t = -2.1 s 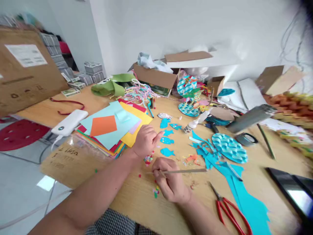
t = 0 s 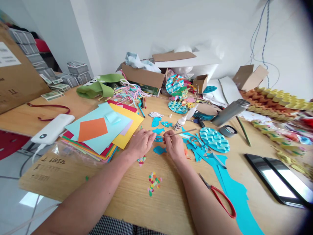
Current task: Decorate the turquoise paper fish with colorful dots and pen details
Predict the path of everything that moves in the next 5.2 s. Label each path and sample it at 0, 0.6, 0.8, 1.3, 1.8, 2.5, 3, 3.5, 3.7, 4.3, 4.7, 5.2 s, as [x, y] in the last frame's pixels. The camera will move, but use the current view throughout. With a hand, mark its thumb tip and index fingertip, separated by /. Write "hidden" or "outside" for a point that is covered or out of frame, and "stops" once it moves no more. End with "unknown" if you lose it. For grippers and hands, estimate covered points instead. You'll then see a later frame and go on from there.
thin wooden stick: [179, 133] [178, 133] [178, 133] [178, 133] [178, 133] [182, 134] [187, 137] [187, 137] [188, 139] [193, 139] [193, 139] [172, 149]
left hand: [155, 133]/[154, 140] [155, 134]/[154, 140] [155, 134]/[154, 140] [155, 134]/[154, 141] [151, 140]/[158, 140] stops
right hand: [166, 134]/[163, 137] [166, 135]/[163, 137] [166, 135]/[163, 137] [166, 135]/[163, 137] [165, 135]/[163, 138] [170, 133]/[166, 138] [179, 134]/[176, 137] [180, 135]/[176, 138] [176, 138]/[172, 142] [178, 139]/[174, 143] [180, 139]/[176, 143] [165, 160]/[164, 163]

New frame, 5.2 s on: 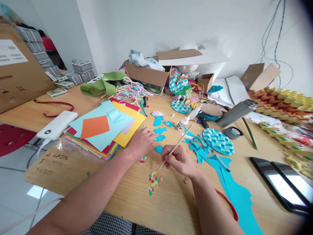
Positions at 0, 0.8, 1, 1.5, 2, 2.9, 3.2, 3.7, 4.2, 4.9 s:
thin wooden stick: [174, 149] [196, 143] [198, 145] [198, 146] [196, 145] [188, 138] [174, 149] [186, 138] [187, 131] [181, 123]
right hand: [166, 160]/[165, 163] [179, 140]/[176, 143] [182, 140]/[178, 143] [183, 141]/[180, 144] [182, 141]/[179, 144] [182, 137]/[176, 135] [172, 138]/[165, 137] [183, 135]/[180, 127] [181, 134]/[193, 118] [169, 124]/[167, 129]

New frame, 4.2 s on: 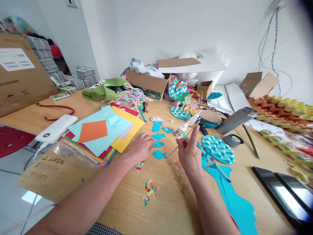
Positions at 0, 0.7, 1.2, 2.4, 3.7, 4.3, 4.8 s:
thin wooden stick: [185, 138] [179, 130] [176, 131] [174, 131] [175, 131] [177, 132] [190, 133]
right hand: [178, 140]/[190, 124] [167, 130]/[165, 135] [162, 136]/[160, 138] [161, 136]/[159, 137] [162, 136]/[159, 136] [167, 134]/[173, 125] [183, 132]/[184, 132]

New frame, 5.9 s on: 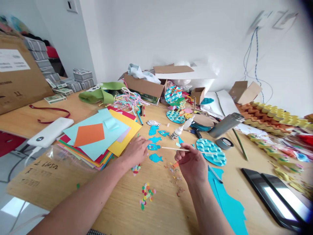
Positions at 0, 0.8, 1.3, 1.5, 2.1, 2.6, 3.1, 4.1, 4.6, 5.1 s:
thin wooden stick: [188, 151] [184, 171] [183, 174] [183, 174] [182, 177] [188, 183] [184, 183] [191, 155] [178, 136] [176, 137]
right hand: [189, 146]/[183, 146] [170, 164]/[166, 186] [168, 170]/[167, 190] [167, 171]/[166, 190] [165, 172]/[165, 192] [174, 175]/[169, 192] [170, 176]/[167, 193] [179, 144]/[173, 164] [169, 131]/[164, 143] [169, 132]/[164, 142]

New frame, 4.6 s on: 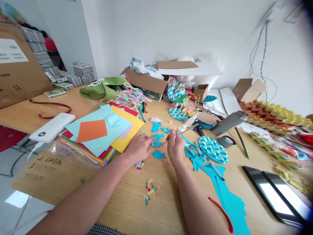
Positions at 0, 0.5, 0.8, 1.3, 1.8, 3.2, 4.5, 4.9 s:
thin wooden stick: [182, 133] [180, 134] [180, 135] [179, 135] [179, 135] [189, 136] [190, 144] [182, 137]
left hand: [148, 145]/[156, 139] [147, 146]/[156, 140] [147, 145]/[156, 139] [148, 146]/[156, 139] [148, 146]/[156, 139] [148, 146]/[156, 139] [147, 145]/[155, 145] [147, 146]/[154, 145]
right hand: [173, 129]/[167, 141] [173, 129]/[167, 139] [172, 129]/[166, 138] [173, 129]/[167, 138] [173, 129]/[167, 138] [183, 128]/[172, 138] [187, 135]/[177, 147] [179, 129]/[171, 141]

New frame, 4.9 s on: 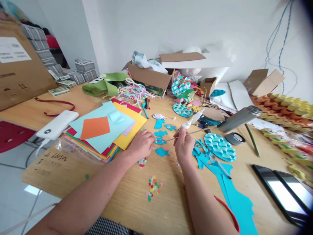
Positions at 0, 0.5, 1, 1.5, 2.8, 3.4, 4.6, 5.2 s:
thin wooden stick: [186, 134] [187, 136] [188, 138] [185, 137] [187, 172] [186, 168] [180, 129] [182, 128]
left hand: [149, 143]/[156, 142] [150, 143]/[158, 141] [150, 142]/[157, 140] [160, 146]/[162, 146] [148, 141]/[157, 138] stops
right hand: [183, 126]/[174, 138] [184, 129]/[174, 139] [186, 129]/[176, 140] [185, 127]/[176, 140] [168, 167]/[166, 182] [171, 162]/[169, 181] [175, 121]/[168, 135] [172, 125]/[167, 137]

